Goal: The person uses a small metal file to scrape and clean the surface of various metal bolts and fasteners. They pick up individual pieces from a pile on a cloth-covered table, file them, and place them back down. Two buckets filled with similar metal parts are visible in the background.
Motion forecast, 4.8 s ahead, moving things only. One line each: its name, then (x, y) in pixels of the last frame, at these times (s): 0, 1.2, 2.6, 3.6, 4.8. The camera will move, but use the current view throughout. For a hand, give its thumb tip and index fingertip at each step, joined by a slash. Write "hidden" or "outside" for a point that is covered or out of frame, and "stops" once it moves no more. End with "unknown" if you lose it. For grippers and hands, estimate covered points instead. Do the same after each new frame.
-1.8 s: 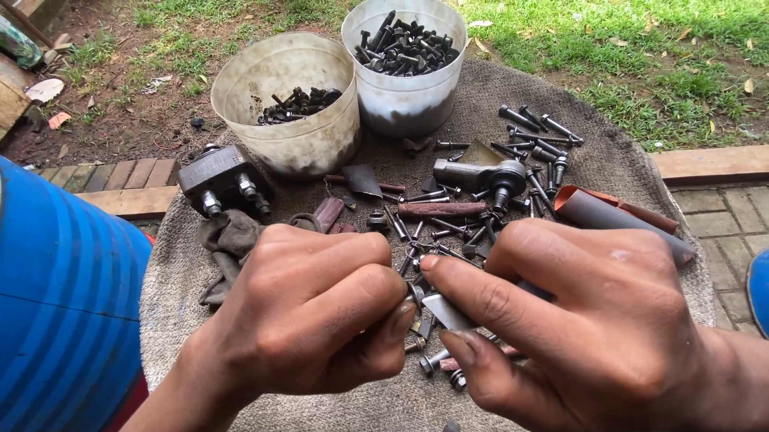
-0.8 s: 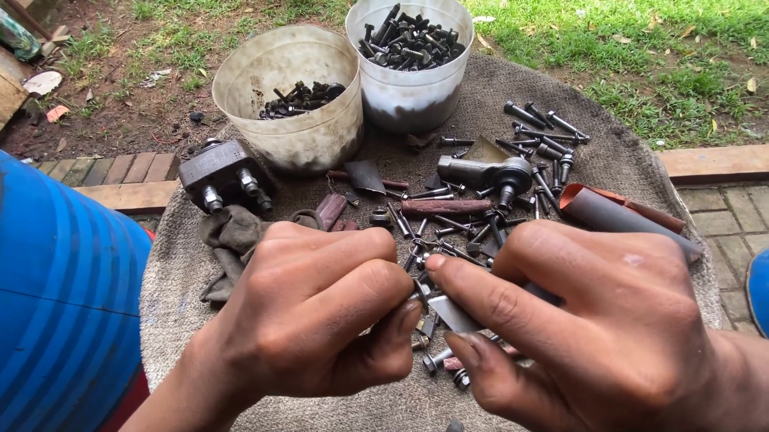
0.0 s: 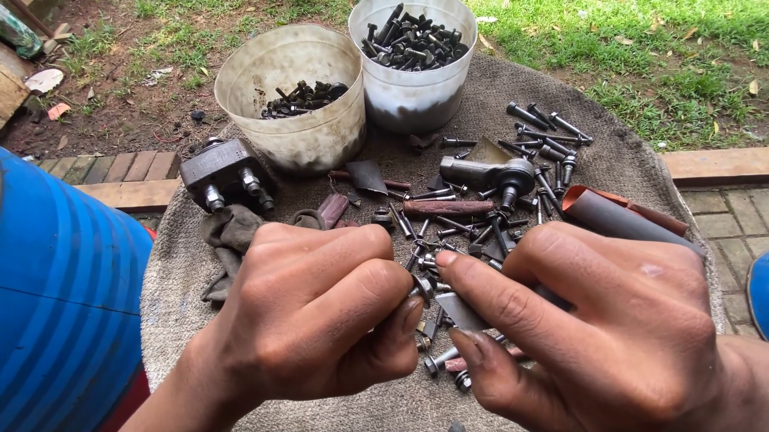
flanged hex bolt: (423, 286) (429, 278) (435, 288) (435, 261) (447, 285)
flat metal file blade: (460, 311) (473, 280) (473, 271) (472, 247) (490, 274)
left hand: (410, 303)/(379, 310) (414, 277)/(418, 256) (417, 289)/(439, 267) (426, 274)/(439, 249) (429, 296)/(453, 288)
right hand: (457, 343)/(450, 260) (502, 300)/(451, 241) (486, 279)/(464, 272) (479, 264)/(469, 255) (464, 313)/(475, 248)

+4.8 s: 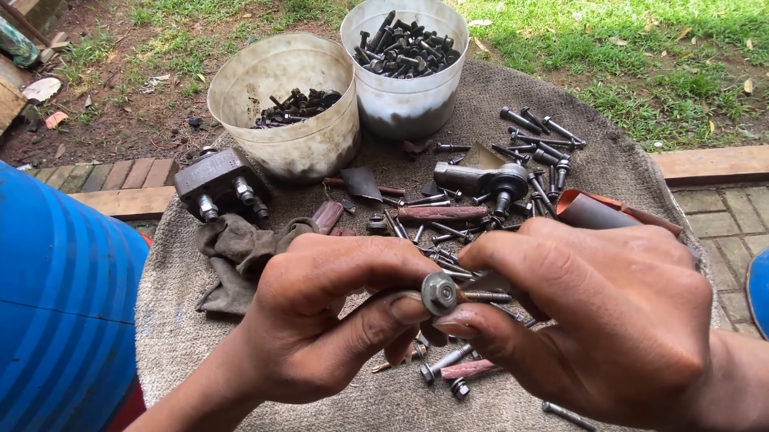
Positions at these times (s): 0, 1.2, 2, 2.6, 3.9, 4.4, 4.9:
flanged hex bolt: (440, 294) (440, 307) (436, 310) (437, 308) (443, 275) (416, 251) (430, 273)
flat metal file blade: (483, 282) (481, 308) (481, 309) (476, 308) (487, 272) (449, 250) (444, 253)
left hand: (421, 306)/(446, 297) (422, 313)/(444, 307) (425, 315)/(444, 312) (423, 317)/(445, 297) (436, 297)/(431, 274) (413, 265)/(403, 267) (419, 284)/(416, 284)
right hand: (457, 321)/(468, 256) (450, 338)/(465, 251) (443, 349)/(459, 251) (454, 333)/(454, 246) (440, 308)/(461, 243) (458, 262)/(451, 239) (465, 237)/(458, 222)

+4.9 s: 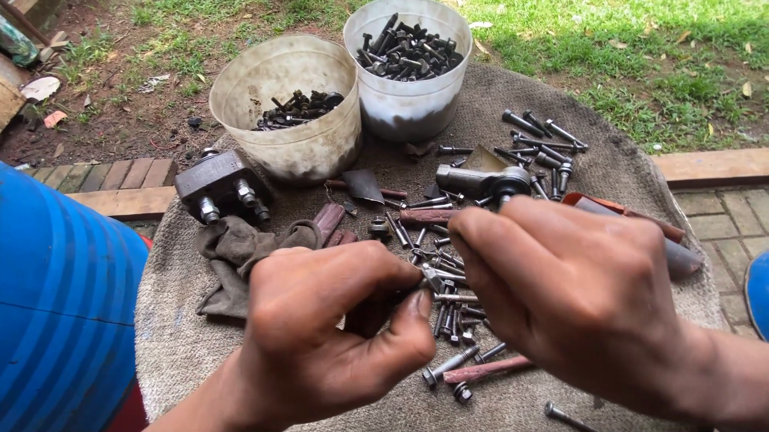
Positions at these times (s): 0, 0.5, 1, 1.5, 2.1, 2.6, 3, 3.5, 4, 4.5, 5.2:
flanged hex bolt: (430, 278) (416, 257) (425, 266) (432, 261) (458, 263) (424, 257) (432, 269) (431, 280) (391, 211) (376, 191) (380, 202)
flat metal file blade: (442, 260) (442, 266) (479, 269) (486, 246) (491, 224) (480, 253) (469, 281) (474, 301) (441, 209) (480, 217) (449, 205)
left hand: (420, 290)/(416, 290) (407, 268)/(407, 274) (411, 280)/(404, 279) (427, 266)/(420, 261) (435, 279)/(449, 238) (419, 269)/(403, 248) (433, 280)/(414, 270) (436, 294)/(416, 284) (395, 215)/(402, 183) (382, 198)/(377, 188) (380, 210)/(380, 197)
right hand: (466, 242)/(458, 228) (451, 277)/(428, 225) (436, 288)/(434, 261) (444, 264)/(450, 282) (460, 257)/(449, 273) (463, 282)/(431, 234) (456, 295)/(439, 230) (469, 313)/(439, 239) (438, 222)/(445, 203) (424, 306)/(412, 292) (401, 215)/(405, 207)

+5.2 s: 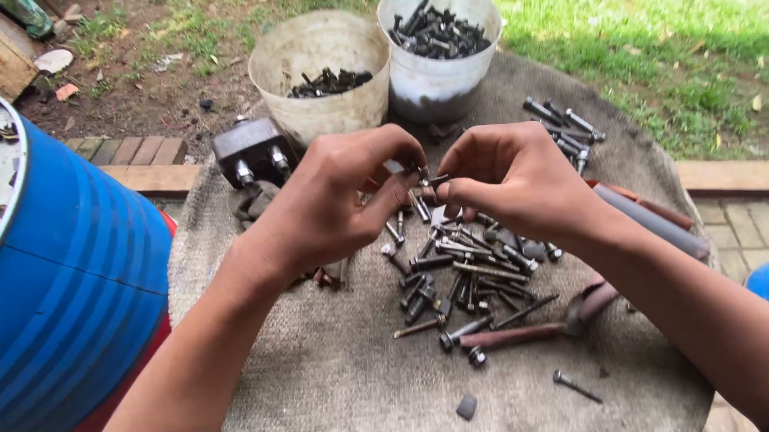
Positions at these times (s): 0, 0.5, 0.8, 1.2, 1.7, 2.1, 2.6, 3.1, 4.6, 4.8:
flanged hex bolt: (419, 174) (461, 135) (472, 188) (489, 257) (477, 224) (479, 217) (483, 204) (497, 217) hidden hidden
small dark sandpaper scrap: (440, 182) (485, 140) (491, 190) (496, 247) (484, 229) (495, 225) (494, 205) hidden hidden hidden
left hand: (418, 182)/(420, 169) (457, 147)/(452, 140) (459, 202)/(474, 184) (467, 254)/(473, 245) (466, 233)/(451, 231) (470, 230)/(472, 220) (479, 211)/(473, 203) (471, 223)/(461, 225) (481, 221)/(476, 223) (485, 220)/(488, 216)
right hand: (432, 193)/(436, 185) (492, 145)/(491, 142) (489, 205)/(493, 187) (489, 263)/(504, 255) (479, 246)/(495, 241) (486, 239)/(506, 232) (486, 218)/(532, 206) (494, 227)/(542, 211) (509, 211)/(584, 211) (507, 216)/(584, 217)

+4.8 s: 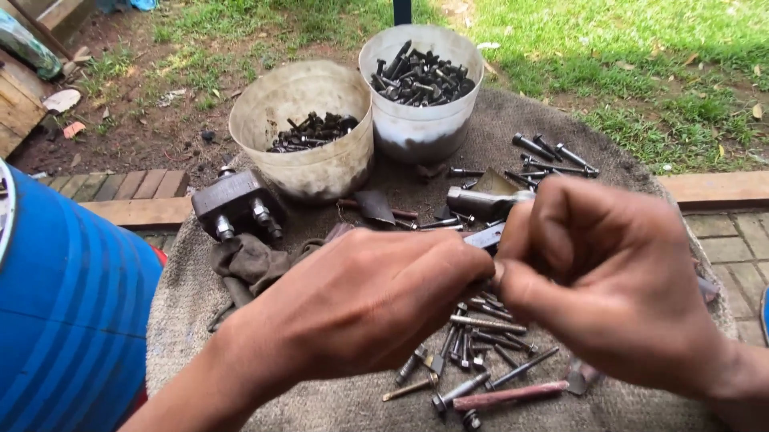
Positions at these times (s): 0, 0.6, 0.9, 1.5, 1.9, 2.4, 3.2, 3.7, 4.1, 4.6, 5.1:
flanged hex bolt: hidden (414, 224) (406, 227) (401, 227) (405, 228) (401, 211) (414, 217) (461, 280) (458, 281) (475, 287) (492, 312)
flat metal file blade: (484, 236) (458, 247) (449, 250) (454, 249) (453, 248) (477, 249) stops
thin reddish sandpaper roll: (394, 212) hidden hidden hidden hidden hidden hidden (491, 268) (472, 228) (490, 215) (509, 223)
left hand: (464, 285)/(466, 281) (421, 241)/(412, 220) (407, 242)/(390, 224) (404, 238)/(383, 226) (405, 238)/(387, 227) (400, 228)/(394, 210) (410, 232)/(410, 226) (455, 300)/(465, 266) (460, 301)/(479, 265) (464, 305)/(489, 260) (481, 334)/(508, 292)
right hand: (489, 275)/(572, 281) (426, 278)/(421, 267) (467, 245)/(498, 246) (439, 256)/(430, 223) (442, 267)/(429, 233) (426, 222)/(421, 188) (462, 207)/(442, 211) (496, 273)/(525, 230) (512, 336)/(502, 313) (512, 344)/(492, 310) (540, 355)/(506, 314)

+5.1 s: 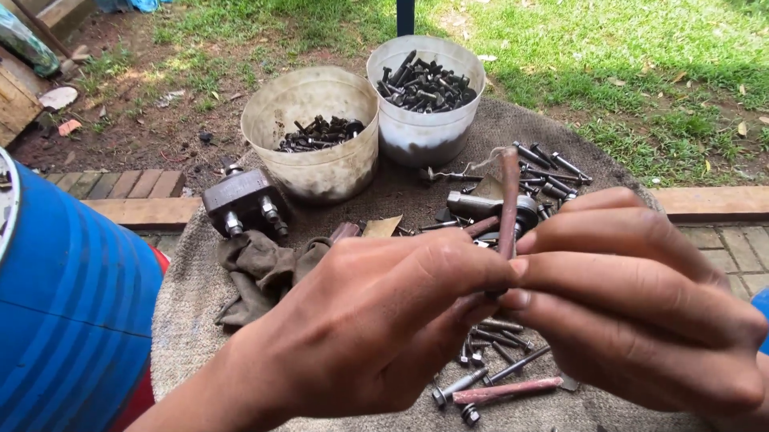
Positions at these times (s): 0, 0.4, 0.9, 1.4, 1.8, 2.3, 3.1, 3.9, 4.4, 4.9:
flanged hex bolt: (495, 293) (489, 286) (485, 277) (489, 282) hidden hidden hidden hidden hidden hidden
thin reddish sandpaper roll: (508, 222) (506, 227) (500, 224) (497, 227) (548, 216) (471, 331) (482, 357) (499, 356) (494, 357) (479, 358)
left hand: (486, 312)/(509, 276) (479, 305)/(500, 271) (475, 294)/(494, 265) (476, 299)/(499, 276) (482, 301)/(499, 282) (476, 292)/(494, 283) (479, 306)/(531, 303) (487, 319)/(520, 317) (486, 313)/(513, 306) (487, 317)/(510, 306)
right hand: (536, 338)/(506, 302) (539, 358)/(506, 307) (527, 385)/(490, 319) (527, 367)/(503, 311) (585, 221)/(597, 222) (513, 286)/(521, 261) (533, 312)/(541, 274) (536, 287)/(561, 270) (540, 302)/(542, 276) (525, 275)/(546, 256)

